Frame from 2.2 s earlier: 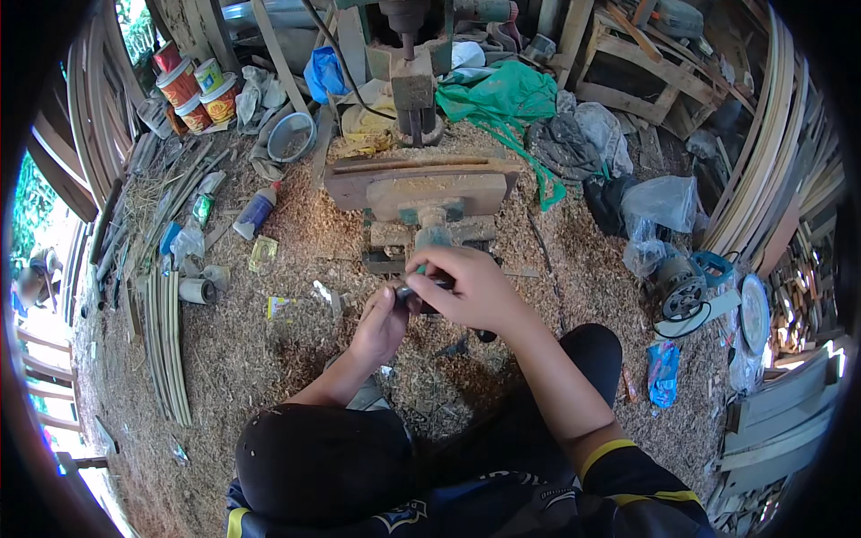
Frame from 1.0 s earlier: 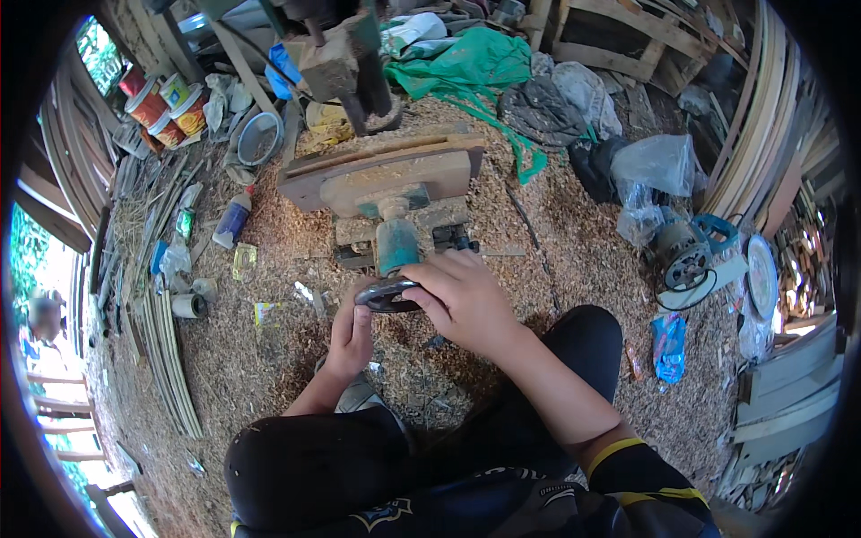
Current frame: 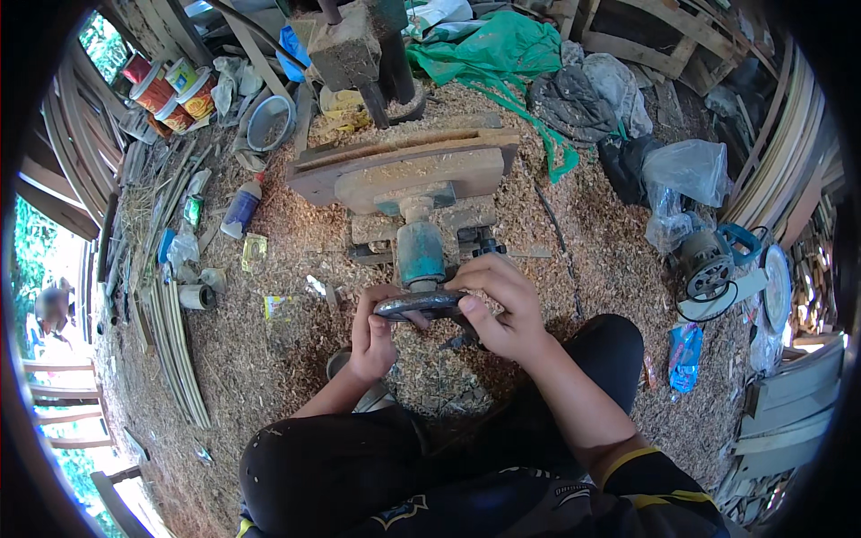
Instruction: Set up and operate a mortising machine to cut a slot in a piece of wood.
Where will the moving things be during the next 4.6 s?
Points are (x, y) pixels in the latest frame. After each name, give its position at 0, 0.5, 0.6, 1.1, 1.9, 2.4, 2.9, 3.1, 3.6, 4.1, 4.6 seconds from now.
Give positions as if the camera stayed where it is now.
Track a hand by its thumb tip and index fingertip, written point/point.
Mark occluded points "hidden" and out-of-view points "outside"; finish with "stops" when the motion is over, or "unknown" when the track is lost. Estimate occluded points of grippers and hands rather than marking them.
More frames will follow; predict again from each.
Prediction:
left hand: (376, 321)/(400, 294) (450, 309)/(440, 290) (429, 304)/(421, 284) (429, 298)/(429, 278) (376, 302)/(382, 284) (381, 308)/(385, 290) (387, 305)/(388, 286) (386, 309)/(387, 291) (381, 304)/(383, 292) (387, 303)/(388, 285) (395, 303)/(390, 287)
right hand: (456, 302)/(455, 289) (515, 256)/(484, 262) (538, 228)/(496, 243) (460, 294)/(456, 285) (487, 246)/(465, 264) (481, 249)/(462, 268) (481, 253)/(460, 273) (480, 254)/(461, 273) (459, 299)/(455, 284) (454, 312)/(458, 271) (469, 314)/(457, 264)

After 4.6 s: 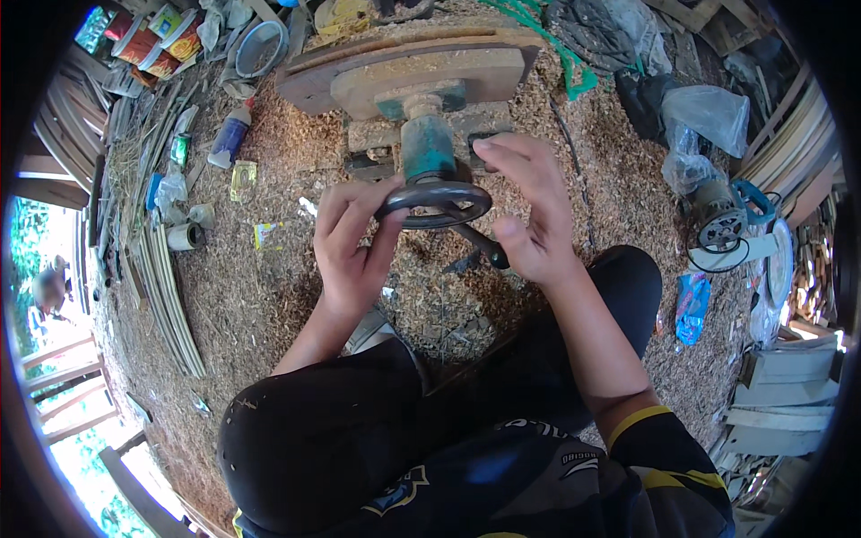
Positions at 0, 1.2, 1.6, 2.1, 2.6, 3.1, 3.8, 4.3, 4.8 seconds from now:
slotted brown wooden board: (408, 52) (408, 52) (408, 52) (408, 52) (408, 52) (408, 52) (410, 49) (384, 57) (371, 61)
left hand: (396, 213)/(391, 194) (376, 224)/(366, 206) (376, 224)/(368, 208) (386, 227)/(378, 207) (335, 225)/(367, 160) (297, 151)/(356, 102) (317, 157)/(341, 111) (341, 132)/(328, 96) (360, 134)/(341, 84)
right hand: (488, 217)/(473, 160) (478, 203)/(462, 189) (482, 205)/(466, 195) (468, 208)/(459, 185) (505, 159)/(486, 145) (490, 121)/(504, 79) (538, 67)/(552, 56) (497, 85)/(510, 61) (496, 84)/(506, 44)

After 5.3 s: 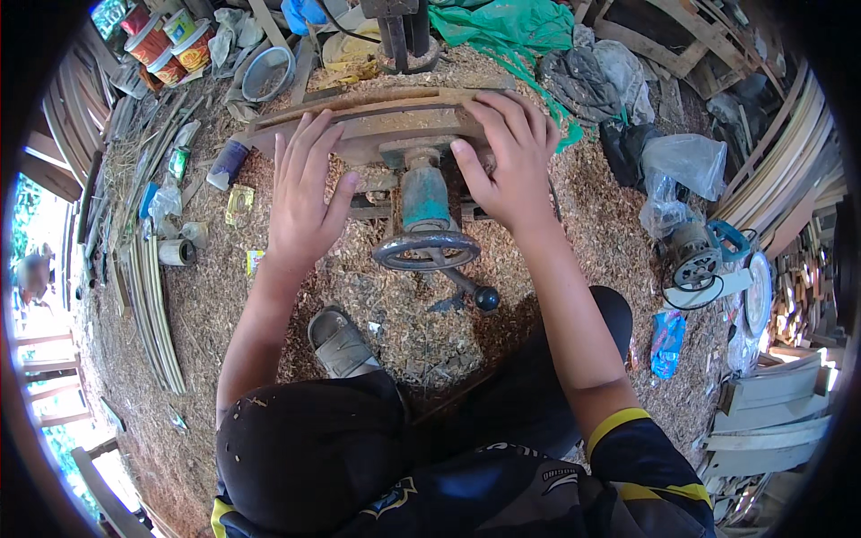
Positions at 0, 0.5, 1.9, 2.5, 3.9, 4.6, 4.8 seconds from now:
slotted brown wooden board: (367, 113) (354, 117) (312, 127) (261, 212) (342, 297) (335, 298) (328, 283)
left hand: (351, 172)/(341, 123) (343, 163)/(339, 118) (295, 133)/(294, 122) (241, 227)/(240, 222) (329, 316)/(313, 290) (323, 314)/(309, 291) (315, 299)/(299, 270)
right hand: (457, 145)/(471, 108) (453, 143)/(471, 100) (448, 150)/(451, 109) (406, 205)/(404, 167) (386, 299)/(371, 278) (376, 306)/(360, 281) (370, 313)/(354, 283)

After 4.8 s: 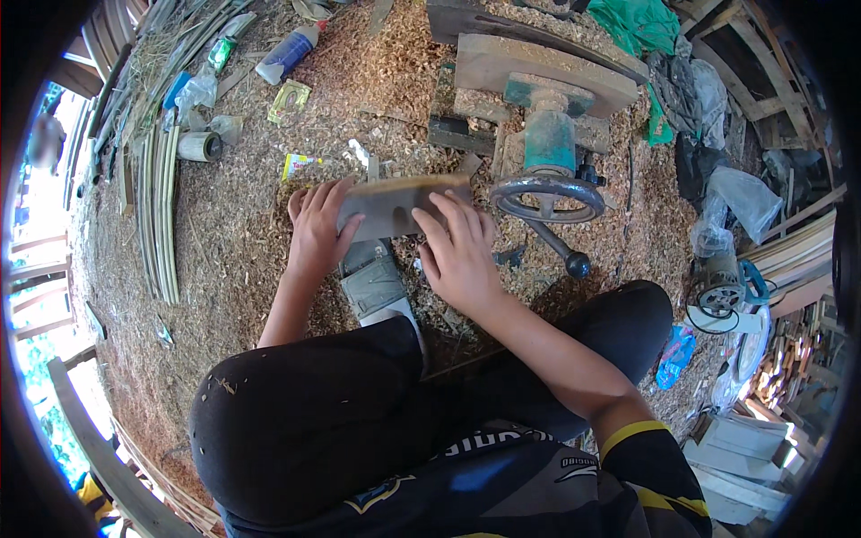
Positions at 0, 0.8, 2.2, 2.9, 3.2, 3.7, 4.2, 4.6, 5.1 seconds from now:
slotted brown wooden board: (386, 206) (392, 194) (379, 182) (388, 189) (384, 177) (375, 183) (362, 166) (375, 179) (386, 181)
left hand: (360, 221)/(351, 184) (365, 229)/(368, 182) (336, 205)/(325, 177) (347, 210)/(341, 181) (338, 211)/(330, 182) (332, 221)/(322, 193) (323, 215)/(304, 191) (334, 225)/(320, 198) (344, 224)/(336, 195)
right hand: (426, 248)/(420, 212) (441, 224)/(425, 198) (423, 247)/(408, 219) (419, 256)/(399, 232) (422, 253)/(402, 228) (418, 257)/(400, 236) (421, 256)/(406, 235) (422, 254)/(407, 233) (425, 248)/(412, 232)

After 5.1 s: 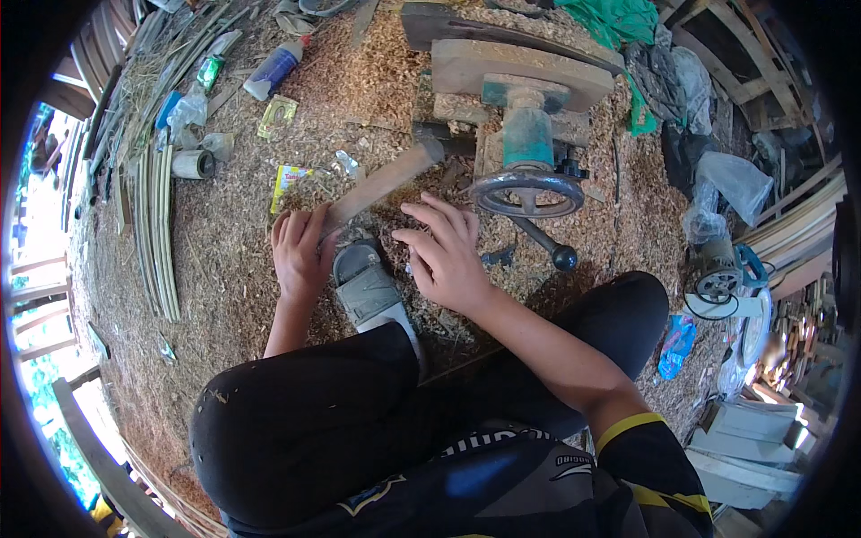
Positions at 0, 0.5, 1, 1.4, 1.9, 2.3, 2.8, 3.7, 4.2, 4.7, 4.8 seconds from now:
slotted brown wooden board: (374, 190) (372, 208) (344, 202) (364, 198) (405, 184) (401, 204) (392, 210) (459, 240) (477, 193) (494, 195) (496, 194)
left hand: (336, 234)/(326, 205) (337, 242)/(321, 215) (318, 251)/(300, 237) (345, 241)/(337, 225) (337, 206)/(377, 205) (309, 195)/(321, 185) (333, 187)/(327, 171) (256, 230)/(300, 159) (256, 172)/(275, 119) (259, 164)/(286, 100) (256, 158)/(284, 91)
right hand: (415, 252)/(402, 237) (417, 244)/(408, 217) (408, 252)/(402, 210) (401, 259)/(393, 228) (402, 261)/(429, 220) (439, 261)/(443, 224) (430, 260)/(434, 224) (588, 284)/(625, 206) (590, 96)/(602, 69) (585, 99)/(590, 77) (584, 98)/(587, 75)

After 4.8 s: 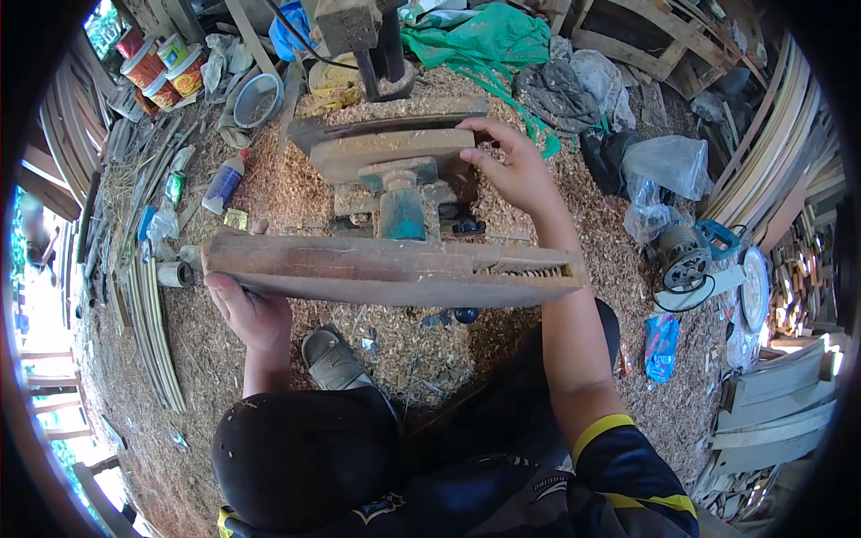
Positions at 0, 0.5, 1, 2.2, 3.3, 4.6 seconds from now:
slotted brown wooden board: (394, 270) (415, 203) (470, 152) (542, 112) (546, 117) (527, 123)
left hand: (202, 284)/(215, 226) (190, 217)/(213, 162) (282, 154)/(286, 104) (410, 272)/(414, 249) (360, 254)/(378, 248) (363, 285)/(364, 257)
right hand: (462, 154)/(461, 130) (615, 160)/(576, 111) (487, 172)/(510, 101) (537, 120)/(535, 80) (553, 125)/(556, 87) (528, 126)/(523, 90)

